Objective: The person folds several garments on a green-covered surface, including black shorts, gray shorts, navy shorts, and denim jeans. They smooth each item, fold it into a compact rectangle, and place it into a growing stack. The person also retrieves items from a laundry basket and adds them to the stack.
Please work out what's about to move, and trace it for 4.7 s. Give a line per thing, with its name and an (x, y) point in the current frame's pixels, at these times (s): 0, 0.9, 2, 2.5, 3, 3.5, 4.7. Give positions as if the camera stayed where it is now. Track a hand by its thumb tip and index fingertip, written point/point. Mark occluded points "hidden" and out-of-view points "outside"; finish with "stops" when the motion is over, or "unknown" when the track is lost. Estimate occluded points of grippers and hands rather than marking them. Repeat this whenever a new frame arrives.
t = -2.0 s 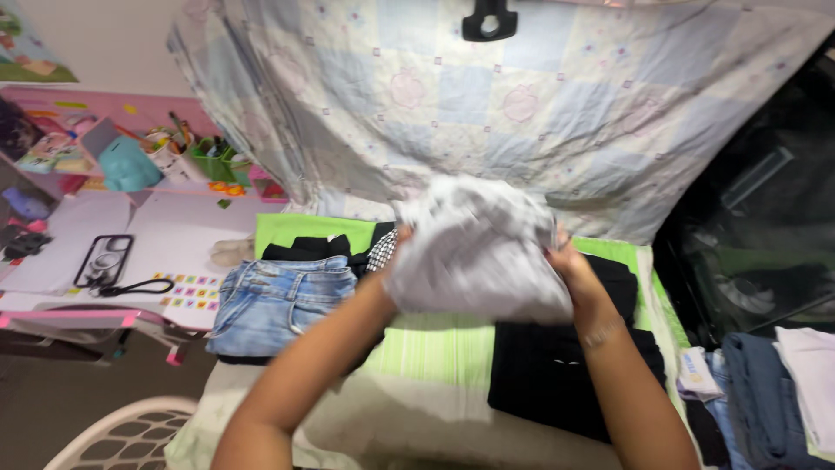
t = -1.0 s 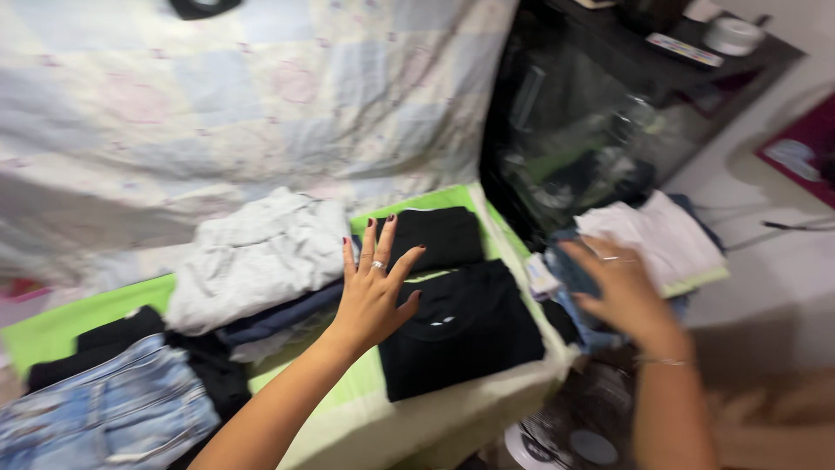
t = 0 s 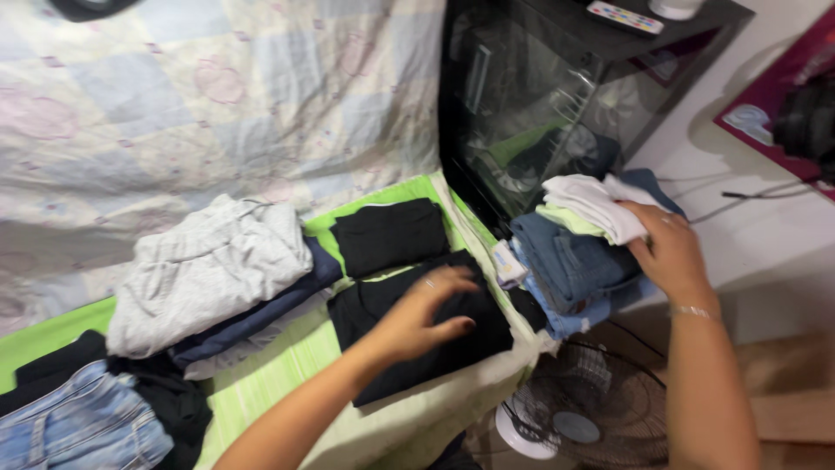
folded white and pale green tops: (590, 209) (260, 443) (263, 434) stops
dark blue folded jeans: (581, 255) (581, 255) (581, 255) (585, 249) (369, 333) (281, 364) (106, 418)
faded light blue denim shorts: (78, 424) (78, 424) (78, 424) (78, 424) (78, 424) (76, 445) outside
left hand: (466, 323)/(476, 289) (263, 454)/(246, 421) (499, 368)/(513, 329) (547, 258)/(561, 253) (314, 360)/(351, 338) (130, 464)/(83, 433) outside
right hand: (615, 238)/(611, 204) (310, 462)/(282, 405) (584, 287)/(581, 235) (567, 334)/(563, 279) (428, 263)/(401, 246) (323, 332)/(319, 310) (160, 383)/(171, 331)

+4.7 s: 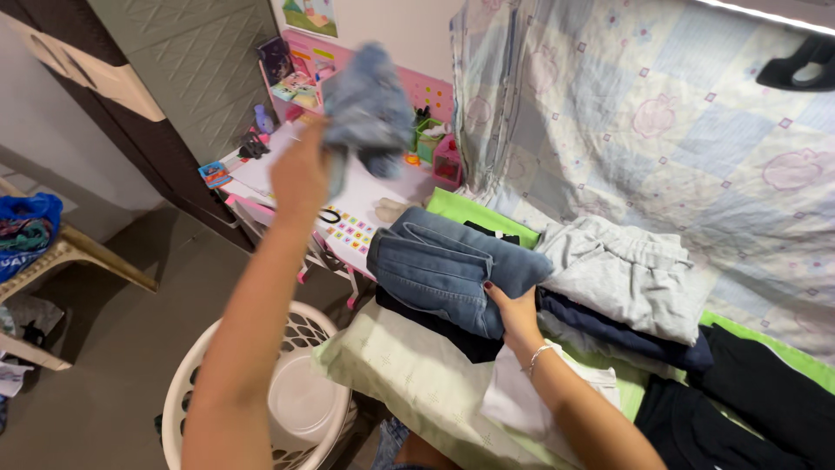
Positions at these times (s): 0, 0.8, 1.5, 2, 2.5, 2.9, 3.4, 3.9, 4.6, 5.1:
dark blue folded jeans: (450, 272) (477, 310) stops
faded light blue denim shorts: (365, 111) (438, 245) (421, 257) stops
dark gray elastic-waist shorts: hidden hidden outside outside outside (649, 269) (600, 245) (608, 246) stops
left hand: (334, 152)/(328, 124) (447, 299)/(453, 258) outside outside (812, 468)/outside (585, 245)/(595, 232) (550, 227)/(543, 176) outside outside (715, 457)/outside
right hand: (484, 283)/(509, 260) (475, 326)/(471, 273) outside outside outside (714, 311)/(778, 268) (665, 268)/(718, 245) outside outside outside

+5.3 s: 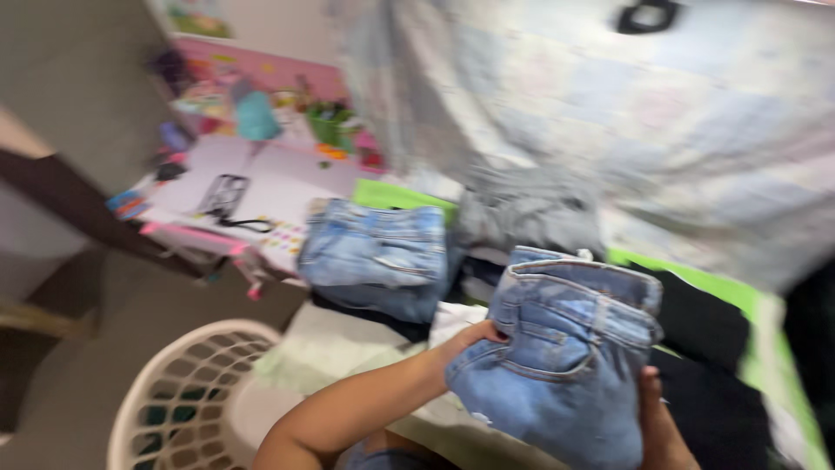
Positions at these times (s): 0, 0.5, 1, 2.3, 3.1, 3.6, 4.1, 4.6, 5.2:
faded light blue denim shorts: (376, 244) (376, 244) (236, 148) (376, 253) (372, 255) (337, 263) (364, 259) (366, 268) (371, 220)
medium blue denim shorts: (561, 359) (531, 316) (405, 237) (363, 319) (372, 319) (337, 329) (360, 327) (370, 334) (368, 275)
black folded shorts: (378, 320) (378, 320) (378, 320) (378, 320) (404, 330) (382, 329) (399, 338) (414, 347) (341, 287)
left hand: (504, 337)/(544, 332) (388, 294)/(392, 250) (199, 153)/(184, 147) (332, 281)/(309, 235) (287, 242)/(319, 250) (254, 257)/(289, 262) (291, 252)/(314, 260) (291, 241)/(321, 250) (308, 213)/(325, 216)
right hand: (658, 379)/(642, 353) (608, 327)/(609, 288) (493, 234)/(494, 216) (398, 293)/(383, 266) (445, 274)/(433, 282) (418, 274)/(406, 279) (369, 340)/(370, 271) (448, 346)/(420, 352) (421, 263)/(409, 263)

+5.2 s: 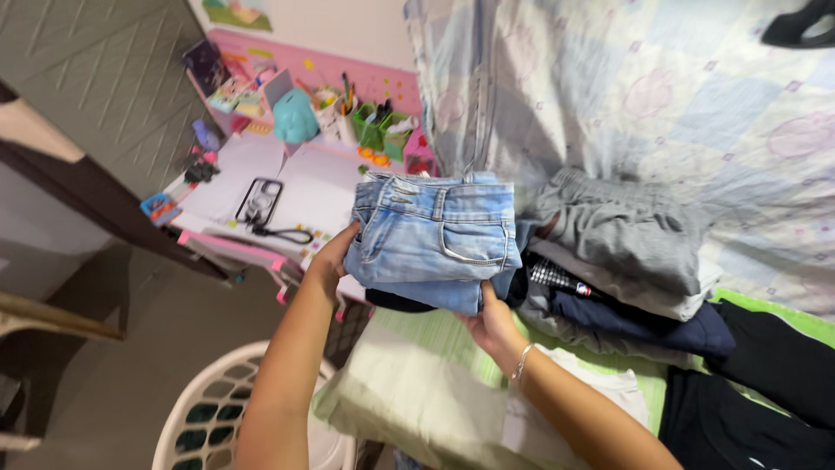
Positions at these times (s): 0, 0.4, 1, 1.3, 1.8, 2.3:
left hand: (359, 219)/(374, 221) (365, 226)/(378, 232) (347, 212)/(342, 192) (417, 253)/(410, 206) (604, 434)/(598, 370) (601, 430)/(595, 367)
right hand: (483, 280)/(467, 278) (512, 329)/(507, 295) (620, 288)/(614, 249) (609, 316)/(618, 269) (627, 434)/(668, 391) (613, 431)/(648, 391)

